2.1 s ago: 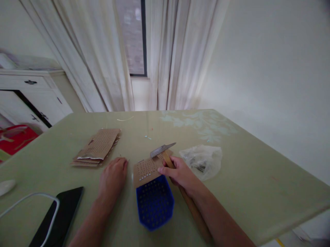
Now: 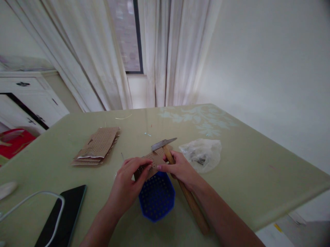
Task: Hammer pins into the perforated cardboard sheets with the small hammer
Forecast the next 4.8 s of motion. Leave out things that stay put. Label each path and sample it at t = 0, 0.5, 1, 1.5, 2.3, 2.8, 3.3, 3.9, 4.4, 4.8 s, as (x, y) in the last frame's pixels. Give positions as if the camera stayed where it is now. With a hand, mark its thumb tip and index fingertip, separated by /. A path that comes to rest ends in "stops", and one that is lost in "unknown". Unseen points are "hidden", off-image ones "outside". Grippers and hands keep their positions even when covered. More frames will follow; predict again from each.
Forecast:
small hammer with wooden handle: (180, 181) (181, 182) (197, 168) (198, 172) (197, 178) (192, 174) (185, 175) (182, 179) stops
metal pin: (122, 156) (122, 156) (122, 156) (122, 156) (122, 156) (122, 156) (123, 155) (124, 155) (149, 163) (150, 164)
left hand: (149, 166)/(151, 164) (151, 165)/(154, 167) (152, 165)/(157, 166) (153, 165)/(157, 167) (157, 169)/(157, 163) (156, 170)/(155, 156) (129, 159)/(128, 155) (126, 155)/(128, 151) (148, 165)/(149, 164) (149, 165)/(149, 164)
right hand: (155, 167)/(164, 160) (154, 165)/(164, 161) (171, 153)/(175, 164) (169, 159)/(170, 165) (169, 166)/(169, 170) (166, 161)/(169, 170) (162, 155)/(167, 157) (157, 165)/(164, 159) stops

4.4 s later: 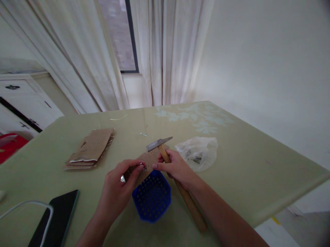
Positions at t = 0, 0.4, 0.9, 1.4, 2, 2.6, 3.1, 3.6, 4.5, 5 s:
small hammer with wooden handle: (177, 180) (177, 180) (177, 177) (194, 173) (191, 178) (186, 178) (176, 179) (178, 180) (177, 183) (177, 184)
perforated cardboard piece with red back: (141, 169) (141, 169) (142, 168) (145, 166) (145, 166) (146, 165) (141, 172) (138, 175) stops
metal pin: (142, 165) (144, 165) (146, 163) (149, 166) hidden hidden hidden hidden hidden hidden
metal pin: (133, 160) (133, 160) (133, 160) (133, 160) (133, 160) (133, 160) (133, 160) (134, 161) (137, 162) (144, 167)
left hand: (142, 166)/(143, 165) (143, 167)/(144, 165) (146, 166)/(148, 165) (150, 166)/(152, 165) (151, 166)/(153, 169) (152, 170)/(151, 157) (128, 164)/(133, 159) (133, 170)/(136, 167) (135, 162)/(138, 162) (144, 168)/(145, 167)
right hand: (149, 167)/(159, 160) (149, 166)/(159, 160) (159, 150)/(160, 159) (162, 156)/(164, 164) (160, 163)/(162, 169) (159, 165)/(162, 171) (152, 158)/(159, 160) (153, 167)/(159, 164) (149, 169)/(158, 165) (148, 170)/(158, 166)

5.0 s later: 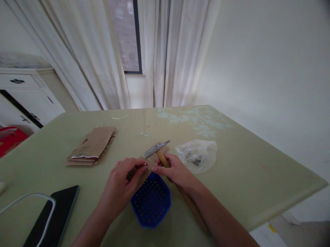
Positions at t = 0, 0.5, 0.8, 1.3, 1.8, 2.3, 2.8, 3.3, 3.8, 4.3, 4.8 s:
small hammer with wooden handle: (176, 184) (180, 177) (194, 168) (193, 175) (188, 181) (204, 192) (199, 182) (196, 184) (184, 174) stops
perforated cardboard piece with red back: (140, 174) (141, 171) (142, 170) (144, 169) (145, 167) (141, 166) (121, 154) (126, 154) (135, 127) (136, 126) (133, 123)
left hand: (145, 167)/(146, 166) (147, 168)/(148, 166) (150, 168)/(151, 167) (150, 168)/(153, 170) (153, 171)/(152, 158) (145, 174)/(144, 154) (117, 155)/(128, 144) (118, 152)/(131, 148) (138, 130)/(142, 122) (146, 130)/(145, 115) (140, 128)/(139, 112)
right hand: (149, 170)/(158, 166) (163, 151)/(161, 159) (166, 152)/(170, 161) (162, 162)/(162, 166) (160, 167)/(162, 172) (180, 171)/(179, 168) (177, 170)/(175, 165) (176, 165)/(172, 159) (142, 132)/(145, 142) (144, 131)/(145, 140) (145, 129)/(144, 137)

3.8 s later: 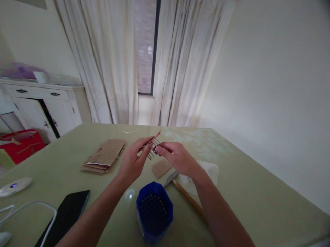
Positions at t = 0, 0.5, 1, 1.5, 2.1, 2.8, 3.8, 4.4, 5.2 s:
perforated cardboard piece with red back: (150, 142) (150, 141) (148, 139) (152, 131) (160, 147) (160, 148) (156, 154) (158, 153) (157, 151)
left hand: (152, 145)/(155, 138) (157, 145)/(157, 133) (153, 144)/(154, 130) (150, 136)/(143, 125) (153, 144)/(152, 145) (151, 144)/(149, 147) (150, 150)/(149, 152) (151, 148)/(153, 151) (130, 166)/(130, 165)
right hand: (156, 147)/(156, 156) (155, 146)/(155, 154) (156, 145)/(155, 151) (162, 135)/(158, 137) (157, 145)/(156, 138) (157, 144)/(154, 139) (152, 151)/(150, 149) (152, 153)/(153, 152) (154, 149)/(153, 147)

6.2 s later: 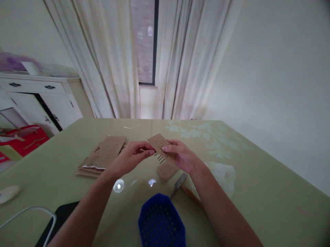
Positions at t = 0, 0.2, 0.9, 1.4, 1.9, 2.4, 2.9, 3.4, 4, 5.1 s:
perforated cardboard piece with red back: (163, 150) (163, 150) (162, 149) (164, 153) (159, 148) (162, 146) (160, 143) (160, 145) (160, 142) (156, 142)
left hand: (156, 152)/(156, 153) (156, 154)/(157, 154) (154, 144)/(156, 145) (159, 149)/(161, 153) (132, 160)/(131, 161) (151, 146)/(156, 144) (155, 146)/(156, 149) (156, 149)/(156, 153) (147, 137)/(147, 134) (140, 153)/(140, 155)
right hand: (162, 149)/(158, 146) (162, 150)/(158, 146) (160, 149)/(157, 145) (157, 153)/(158, 153) (159, 150)/(158, 145) (164, 152)/(158, 138) (159, 148)/(156, 139) (159, 153)/(155, 144) stops

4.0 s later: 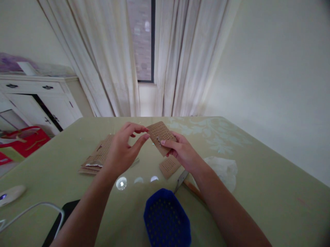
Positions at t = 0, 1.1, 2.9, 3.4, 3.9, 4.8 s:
perforated cardboard piece with red back: (162, 138) (158, 139) (160, 145) (160, 156) (161, 156) (165, 153)
small bunch of metal pins: (136, 163) (136, 163) (136, 163) (136, 159) (137, 164) (134, 181)
left hand: (149, 134)/(149, 130) (142, 151)/(142, 153) (126, 158)/(122, 160) (135, 154)/(134, 157) (138, 166)/(136, 165) (123, 175)/(126, 175)
right hand: (160, 142)/(159, 137) (158, 144)/(158, 138) (165, 144)/(169, 152) (164, 156)/(164, 157) (166, 154)/(166, 157) (170, 154)/(170, 155)

